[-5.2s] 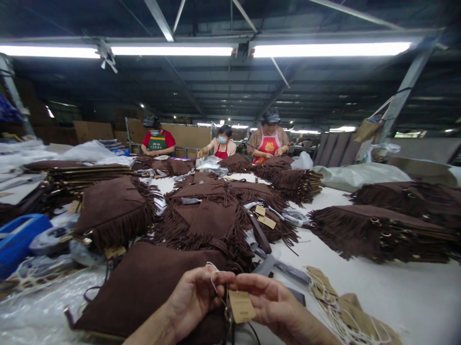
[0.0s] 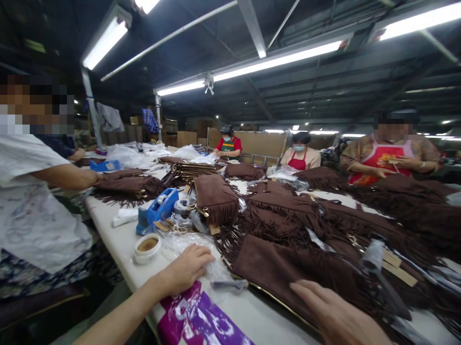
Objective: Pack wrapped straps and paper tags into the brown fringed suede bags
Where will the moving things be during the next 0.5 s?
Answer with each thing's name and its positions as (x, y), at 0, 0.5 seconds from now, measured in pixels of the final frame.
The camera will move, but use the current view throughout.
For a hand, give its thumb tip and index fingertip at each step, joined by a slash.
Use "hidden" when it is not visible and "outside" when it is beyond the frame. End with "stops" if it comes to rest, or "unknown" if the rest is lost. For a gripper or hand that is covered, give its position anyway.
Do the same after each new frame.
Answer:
left hand: (203, 272)/(216, 265) (195, 260)/(202, 261)
right hand: (310, 311)/(272, 284) (232, 269)/(230, 272)

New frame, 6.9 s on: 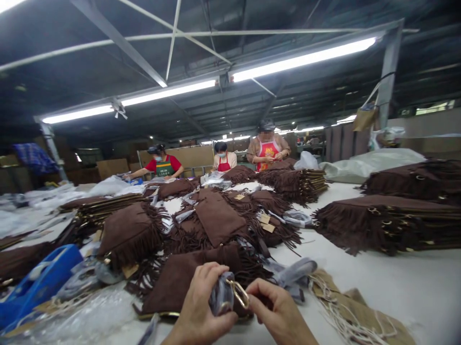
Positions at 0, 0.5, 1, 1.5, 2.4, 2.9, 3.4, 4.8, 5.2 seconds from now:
brown fringed suede bag: (189, 281) (189, 281) (189, 281) (189, 281) (189, 281) (189, 281) (210, 281) (190, 273) (193, 272)
coiled plastic-wrapped strap: (223, 293) (229, 308) (237, 320) (247, 326) (252, 335) outside outside stops
left hand: (224, 316)/(229, 274) (235, 327)/(233, 278) outside/(243, 274) (245, 289)/(243, 301) (249, 292)/(254, 296) (244, 274)/(245, 285) (186, 286)/(182, 298) (214, 298)/(234, 278) (219, 293)/(233, 281)
right hand: (242, 295)/(245, 309) (233, 298)/(241, 312) (238, 293)/(237, 297) (245, 280)/(250, 283) (248, 289)/(252, 278) (247, 293)/(243, 304) (243, 319)/(249, 335) (233, 282)/(237, 296) (235, 280)/(239, 295)

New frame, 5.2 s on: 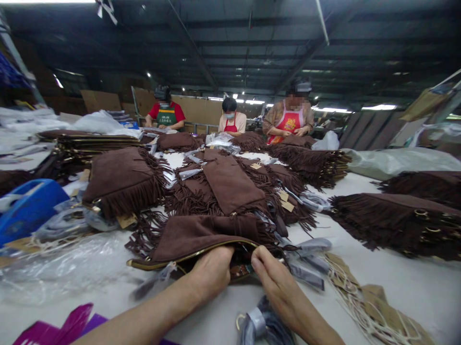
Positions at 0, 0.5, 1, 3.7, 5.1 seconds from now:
brown fringed suede bag: (205, 241) (205, 241) (204, 239) (198, 250) (202, 247)
coiled plastic-wrapped strap: (265, 326) (265, 326) (265, 326) (263, 285) (255, 327)
left hand: (229, 262)/(244, 252) (229, 252)/(242, 245) unknown
right hand: (253, 257)/(255, 271) (248, 256)/(252, 269) (250, 254)/(253, 269) (271, 259)/(258, 252) (263, 270)/(258, 277)

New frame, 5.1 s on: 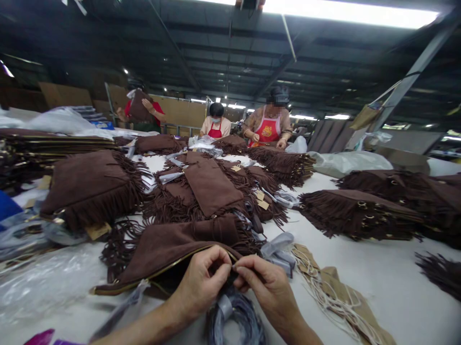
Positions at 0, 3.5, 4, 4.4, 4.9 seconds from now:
brown fringed suede bag: (180, 251) hidden (174, 260) (171, 259) (166, 257)

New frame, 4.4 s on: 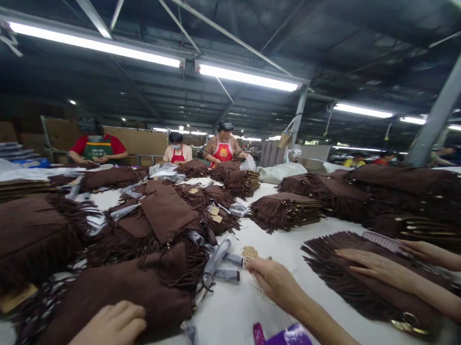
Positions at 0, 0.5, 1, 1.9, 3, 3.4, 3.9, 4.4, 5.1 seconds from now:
brown paper tag with string: hidden (270, 266) (258, 238) (230, 308) (223, 308) (226, 301) (225, 298) (226, 298) (221, 305)
short plastic-wrapped strap: (217, 258) (217, 258) (225, 247) hidden (221, 245) (228, 248) (234, 239) (233, 229) (166, 257)
right hand: (257, 275)/(246, 276) (281, 278)/(273, 273) (264, 238)/(268, 242) (227, 264)/(219, 259) (201, 267)/(208, 275) (218, 258)/(220, 271) (215, 259)/(216, 273) (217, 259)/(216, 271) (206, 279)/(204, 287)

